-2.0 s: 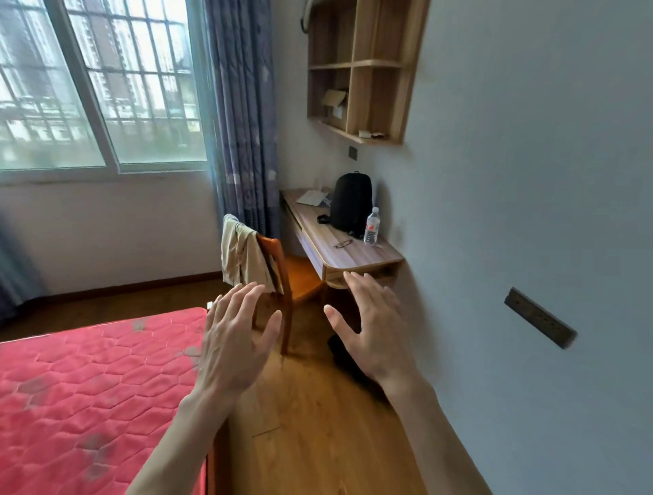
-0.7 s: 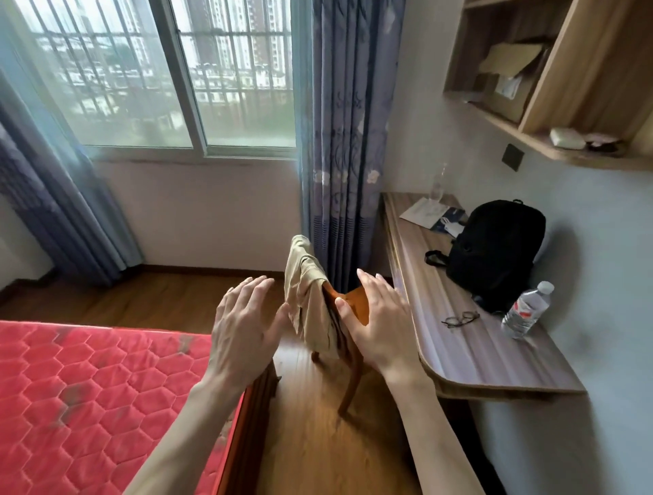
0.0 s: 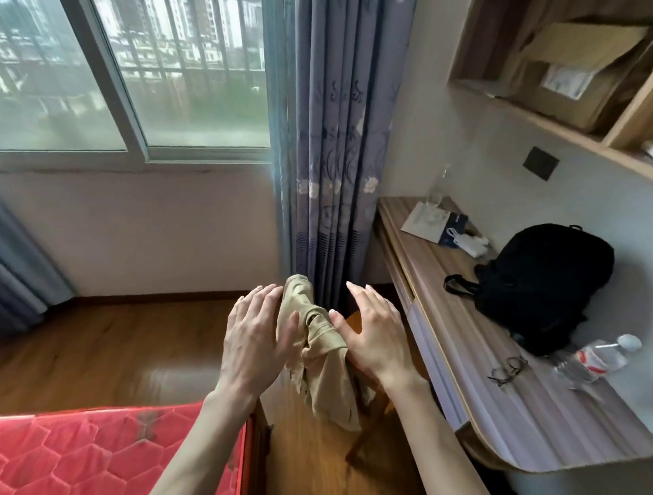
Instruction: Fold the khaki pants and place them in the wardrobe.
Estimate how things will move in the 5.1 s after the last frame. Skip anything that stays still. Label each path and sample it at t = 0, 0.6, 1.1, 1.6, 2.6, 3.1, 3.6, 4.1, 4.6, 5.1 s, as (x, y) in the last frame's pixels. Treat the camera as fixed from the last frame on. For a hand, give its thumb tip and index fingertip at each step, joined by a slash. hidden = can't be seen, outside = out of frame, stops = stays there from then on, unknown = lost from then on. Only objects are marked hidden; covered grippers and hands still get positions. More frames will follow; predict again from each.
khaki pants: (318, 349) (318, 349) (320, 338) (317, 334) (187, 321) outside outside outside outside outside
left hand: (293, 313)/(280, 290) (306, 287)/(298, 279) (318, 304)/(314, 305) (311, 303)/(307, 303) (105, 292)/(108, 298) outside outside outside outside outside
right hand: (332, 309)/(349, 280) (330, 309)/(342, 300) (322, 322)/(330, 321) (324, 313)/(321, 320) (169, 276)/(187, 287) outside outside outside outside outside

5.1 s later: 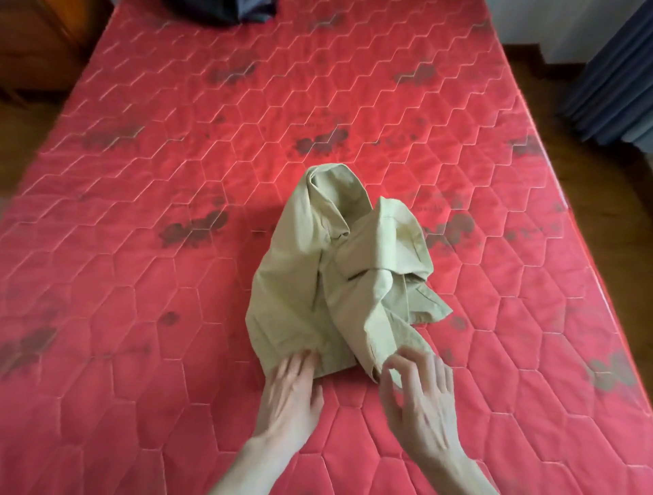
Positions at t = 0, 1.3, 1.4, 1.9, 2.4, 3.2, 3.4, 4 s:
khaki pants: (342, 276) (333, 304) (335, 301) (338, 307) (338, 300) (371, 388) outside hidden
left hand: (320, 404)/(317, 364) (298, 383)/(299, 385) (284, 377)/(283, 375) (301, 435)/(297, 405) (255, 443)/(282, 401) (212, 443)/(212, 422) (10, 454)/outside unknown
right hand: (390, 370)/(390, 362) (406, 348)/(402, 360) (426, 342)/(421, 348) (392, 416)/(392, 378) (444, 405)/(403, 374) (599, 410)/(558, 369) outside unknown

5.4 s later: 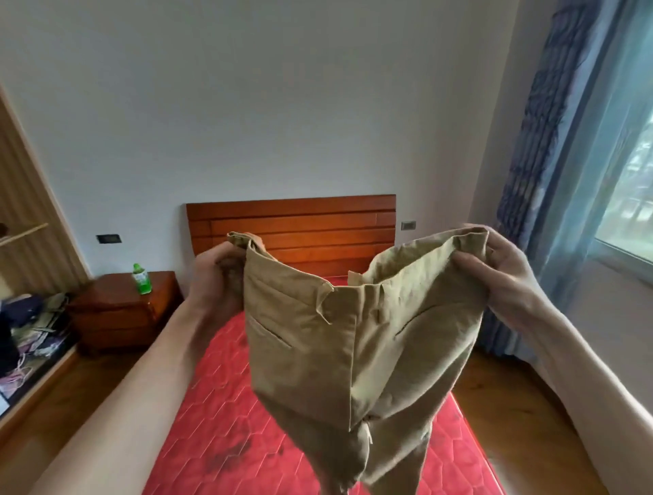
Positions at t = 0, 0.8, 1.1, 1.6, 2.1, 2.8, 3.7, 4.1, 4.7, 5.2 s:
khaki pants: (352, 367) (369, 383) (374, 394) (345, 384) (358, 383) (397, 406) (365, 441) (328, 358) (318, 292) (317, 423)
left hand: (251, 254)/(257, 255) (361, 270)/(364, 270) (372, 280)/(376, 278) (333, 264)/(329, 267) (309, 259)/(303, 266) (320, 284)/(325, 274) (295, 356)/(307, 351) (285, 259)/(287, 259) (278, 250)/(282, 246) (284, 488)/(295, 481)
right hand: (456, 256)/(450, 237) (352, 253)/(359, 225) (363, 265)/(363, 245) (390, 324)/(388, 296) (382, 291)/(397, 265) (394, 294)/(411, 280) (392, 367)/(385, 364) (347, 262)/(347, 267) (346, 249)/(341, 251) (356, 474)/(358, 478)

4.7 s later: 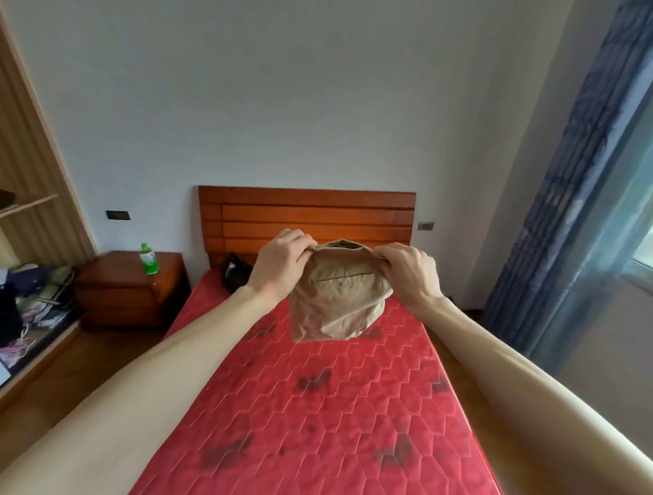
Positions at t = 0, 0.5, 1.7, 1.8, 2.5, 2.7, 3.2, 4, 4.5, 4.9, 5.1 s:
khaki pants: (339, 298) (325, 436) outside outside outside outside outside outside outside stops
left hand: (306, 254)/(311, 250) outside outside outside outside outside outside outside outside outside outside
right hand: (383, 259)/(376, 261) outside outside outside outside outside outside outside outside outside outside

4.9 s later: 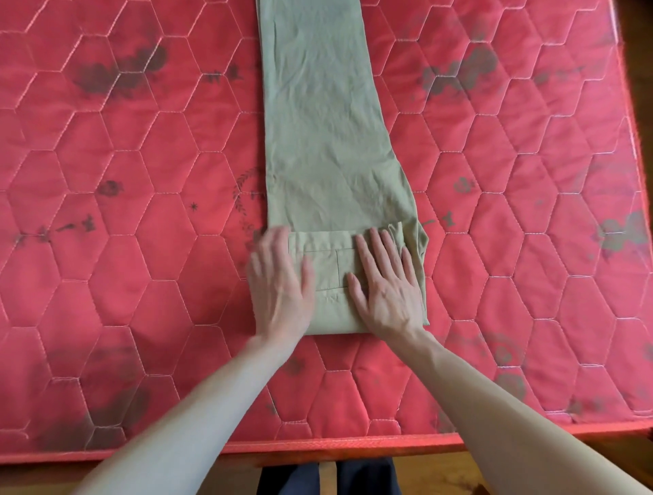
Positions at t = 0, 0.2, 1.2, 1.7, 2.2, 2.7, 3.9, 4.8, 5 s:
khaki pants: (329, 173) (330, 173) (331, 172) (332, 177) (331, 178) (327, 172) (328, 171) (335, 221) (333, 216)
left hand: (305, 256)/(288, 230) (334, 300)/(332, 255) (264, 288)/(297, 244) (269, 311)/(302, 256) (247, 280)/(257, 277) (282, 243)/(280, 260) (255, 251)/(288, 214) (266, 317)/(293, 274) (266, 286)/(279, 300)
right hand: (354, 273)/(364, 236) (363, 269)/(369, 233) (414, 278)/(387, 243) (402, 285)/(378, 249) (407, 271)/(442, 289) (424, 223)/(419, 234) (419, 235)/(392, 209) (435, 294)/(407, 251) (431, 269)/(420, 273)

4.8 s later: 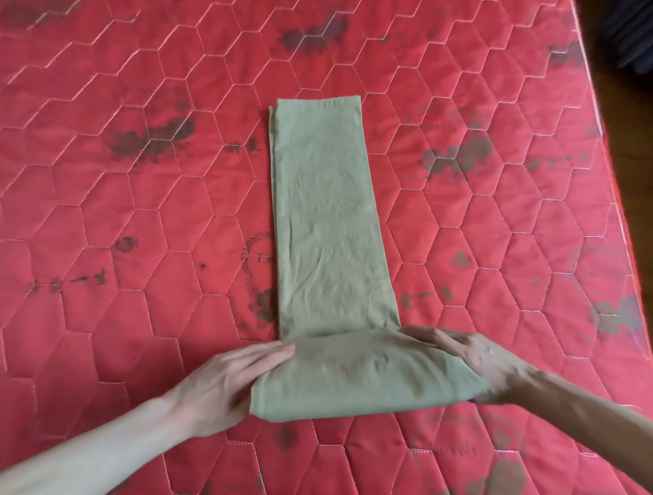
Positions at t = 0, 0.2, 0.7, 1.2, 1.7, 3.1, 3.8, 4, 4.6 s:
khaki pants: (337, 286) (335, 282) (326, 268) (327, 261) (328, 263) (330, 272) (331, 289) (328, 310) (328, 296)
left hand: (262, 388)/(293, 344) (265, 358)/(276, 367) (280, 302)/(272, 317) (331, 320)/(315, 280) (318, 327)/(276, 278) (283, 378)/(288, 296) (279, 378)/(278, 327) (259, 352)/(255, 342) (284, 298)/(260, 281)
right hand: (431, 374)/(405, 327) (427, 353)/(416, 356) (388, 286)/(404, 306) (364, 289)/(390, 254) (375, 273)/(405, 253) (403, 370)/(387, 293) (401, 366)/(395, 326) (403, 358)/(413, 335) (396, 298)/(396, 300)

